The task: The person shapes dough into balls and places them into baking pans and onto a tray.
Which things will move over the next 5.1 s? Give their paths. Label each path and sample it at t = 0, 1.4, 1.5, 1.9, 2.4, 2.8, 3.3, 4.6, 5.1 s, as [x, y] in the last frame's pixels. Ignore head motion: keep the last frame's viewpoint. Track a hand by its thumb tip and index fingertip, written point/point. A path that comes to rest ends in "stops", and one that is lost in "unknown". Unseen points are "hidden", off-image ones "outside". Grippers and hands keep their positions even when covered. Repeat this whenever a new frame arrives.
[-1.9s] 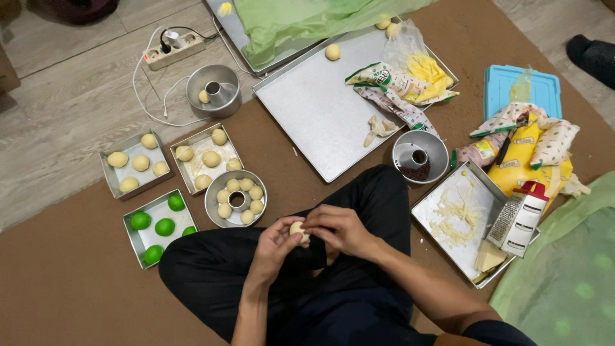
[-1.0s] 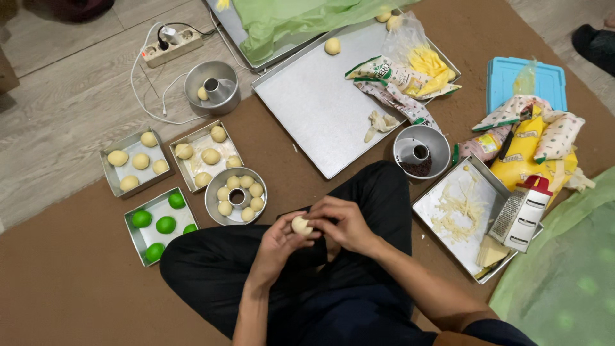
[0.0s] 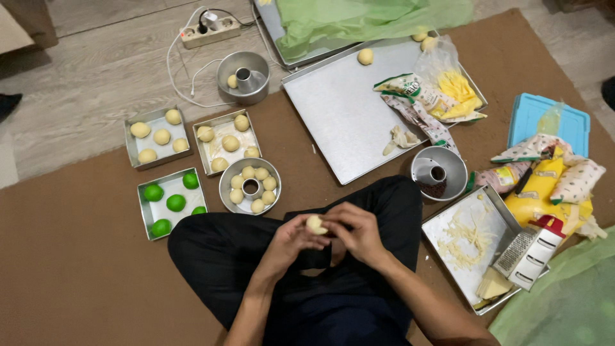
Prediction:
pale dough ball: [316, 225] [311, 213] [308, 202] [307, 219] [291, 230] [245, 202] hidden hidden hidden
pale dough ball: [365, 57] [365, 57] [365, 57] [365, 57] hidden hidden hidden [355, 49] [333, 123]
left hand: [314, 234]/[321, 223] [319, 226]/[313, 202] [311, 210]/[309, 191] [305, 219]/[309, 208] [300, 235]/[299, 223] [255, 211]/[248, 200] [245, 203]/[245, 205] [230, 174]/[235, 174] [230, 171]/[233, 170]
right hand: [326, 228]/[322, 225] [326, 219]/[320, 217] [327, 206]/[326, 192] [313, 227]/[308, 218] [304, 233]/[307, 222] [252, 218]/[247, 217] [255, 217]/[255, 215] [352, 52]/[353, 42] [325, 101]/[332, 76]

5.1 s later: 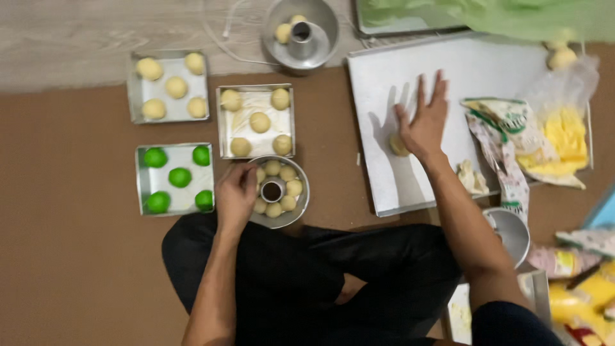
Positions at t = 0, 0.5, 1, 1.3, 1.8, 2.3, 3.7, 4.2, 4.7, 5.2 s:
round metal tube pan: [273, 191] [266, 192] [266, 191] [268, 189] [271, 190] [283, 186] [64, 225] stops
pale dough ball: [399, 145] [414, 140] [426, 129] [433, 139] [431, 128] [419, 149] [374, 231] [408, 240] [363, 233] [376, 278]
round metal tube pan: [301, 34] [301, 34] [301, 34] [301, 34] [301, 34] [301, 34] [297, 29] [322, 131] [323, 172] [323, 172]
left hand: [253, 174]/[257, 172] [257, 169]/[259, 167] [262, 165]/[263, 163] [257, 166]/[259, 163] [257, 164]/[260, 162] [254, 180]/[256, 171] [314, 86]/[313, 72] [325, 169]/[325, 169] [369, 253]/[377, 227] [384, 311]/[388, 281]
right hand: [398, 109]/[422, 78] [391, 140]/[401, 131] [413, 118]/[423, 115] [412, 140]/[429, 130] [417, 119]/[431, 116] [407, 147]/[421, 139] [378, 243]/[376, 224] [404, 264]/[412, 236] [383, 276]/[384, 265] [400, 320]/[400, 314]

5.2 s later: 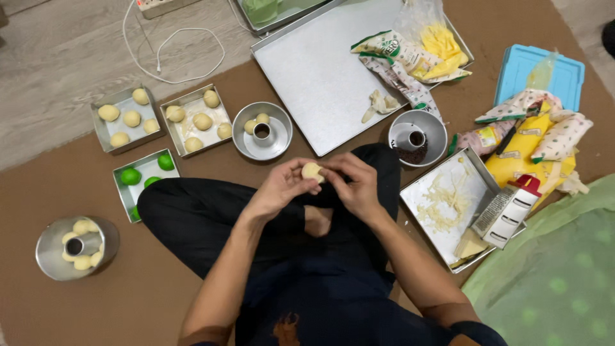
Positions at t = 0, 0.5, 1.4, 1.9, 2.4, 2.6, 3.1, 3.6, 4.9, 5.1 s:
pale dough ball: [312, 173] [298, 186] [265, 169] [279, 166] [273, 169] [280, 170] [283, 168] [288, 186] [278, 120] [277, 121]
left hand: [320, 187]/[320, 170] [312, 192]/[308, 168] [272, 182]/[277, 157] [289, 184]/[292, 158] [283, 177]/[286, 157] [291, 181]/[294, 160] [288, 179]/[288, 158] [298, 197]/[297, 176] [283, 129]/[277, 109] [280, 121]/[276, 115]
right hand: [323, 178]/[319, 173] [304, 192]/[303, 183] [271, 177]/[270, 171] [284, 172]/[279, 168] [290, 174]/[288, 153] [285, 175]/[282, 173] [297, 174]/[292, 159] [297, 190]/[293, 186] [345, 175]/[343, 155] [369, 172]/[368, 155]

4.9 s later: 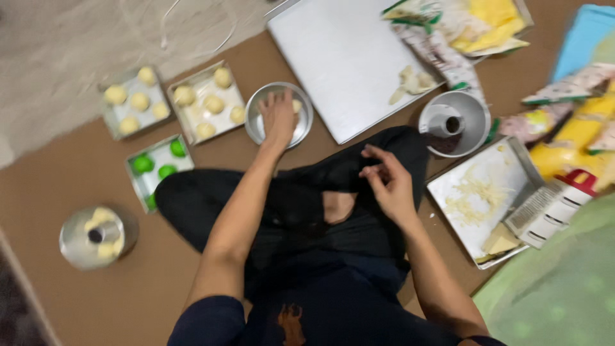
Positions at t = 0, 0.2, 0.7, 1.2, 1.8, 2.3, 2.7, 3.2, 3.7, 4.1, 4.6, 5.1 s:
pale dough ball: hidden hidden hidden [511, 13] [367, 53] [351, 94] [353, 93] [351, 93] [332, 98] [335, 114] [327, 82] [337, 93]
pale dough ball: hidden hidden hidden hidden hidden hidden hidden outside [351, 86] [354, 82] [358, 76] [369, 74]
pale dough ball: hidden hidden hidden hidden hidden hidden hidden outside [334, 18] stops
left hand: [299, 116]/[292, 94] [296, 105]/[292, 99] [292, 109]/[288, 98] [314, 84]/[314, 77] [377, 50]/[374, 43] [360, 96]/[356, 88] [365, 97]/[357, 86] [363, 99]/[356, 85] [348, 102]/[345, 94] [345, 118]/[341, 108] [349, 77]/[337, 70] [352, 69]/[341, 59]
right hand: [369, 174]/[368, 152] [396, 170]/[396, 151] outside [516, 18]/[504, 4] outside unknown

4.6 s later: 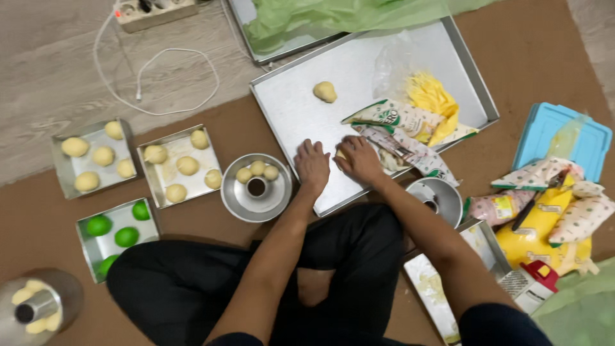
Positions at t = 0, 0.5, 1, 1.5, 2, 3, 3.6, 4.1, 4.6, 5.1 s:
pale dough ball: [311, 156] [320, 167] [295, 170] [261, 189] [302, 214] [264, 235] [241, 292] [255, 285] [263, 275] [250, 235]
pale dough ball: [342, 154] [352, 153] [326, 156] [311, 142] [323, 159] [325, 184] stops
left hand: [333, 153]/[322, 145] [337, 147]/[327, 134] [305, 168]/[310, 167] [267, 187]/[274, 183] [316, 226]/[311, 200] [277, 238]/[273, 221] [260, 298]/[260, 267] [263, 286]/[273, 264] [269, 278]/[279, 252] [269, 246]/[271, 210]
right hand: [330, 164]/[332, 149] [332, 164]/[338, 145] [314, 160]/[318, 147] [293, 152]/[298, 140] [310, 168]/[313, 155] [272, 253]/[270, 235] [245, 312]/[245, 303] [260, 299]/[261, 296] [269, 299]/[267, 293] [254, 261]/[257, 257]

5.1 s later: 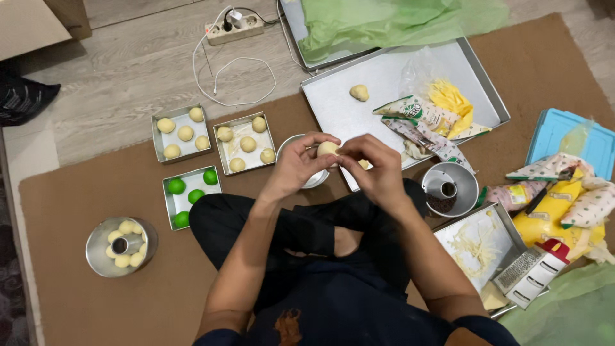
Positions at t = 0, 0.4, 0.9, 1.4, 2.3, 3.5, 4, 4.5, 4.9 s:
pale dough ball: [328, 151] [330, 150] [325, 162] [312, 200] [325, 186] [322, 184] [324, 191] [323, 166] [321, 158]
left hand: [337, 165]/[338, 144] [337, 170]/[337, 141] [330, 173]/[333, 151] [323, 208]/[324, 196] [333, 200]/[333, 178] [329, 195]/[333, 177] [332, 200]/[335, 185] [328, 177]/[327, 159] [330, 167]/[328, 162]
right hand: [333, 162]/[337, 155] [339, 164]/[340, 151] [332, 168]/[332, 162] [324, 212]/[320, 205] [335, 192]/[333, 187] [328, 194]/[325, 186] [333, 196]/[331, 193] [364, 205]/[362, 190] [373, 172]/[375, 159]

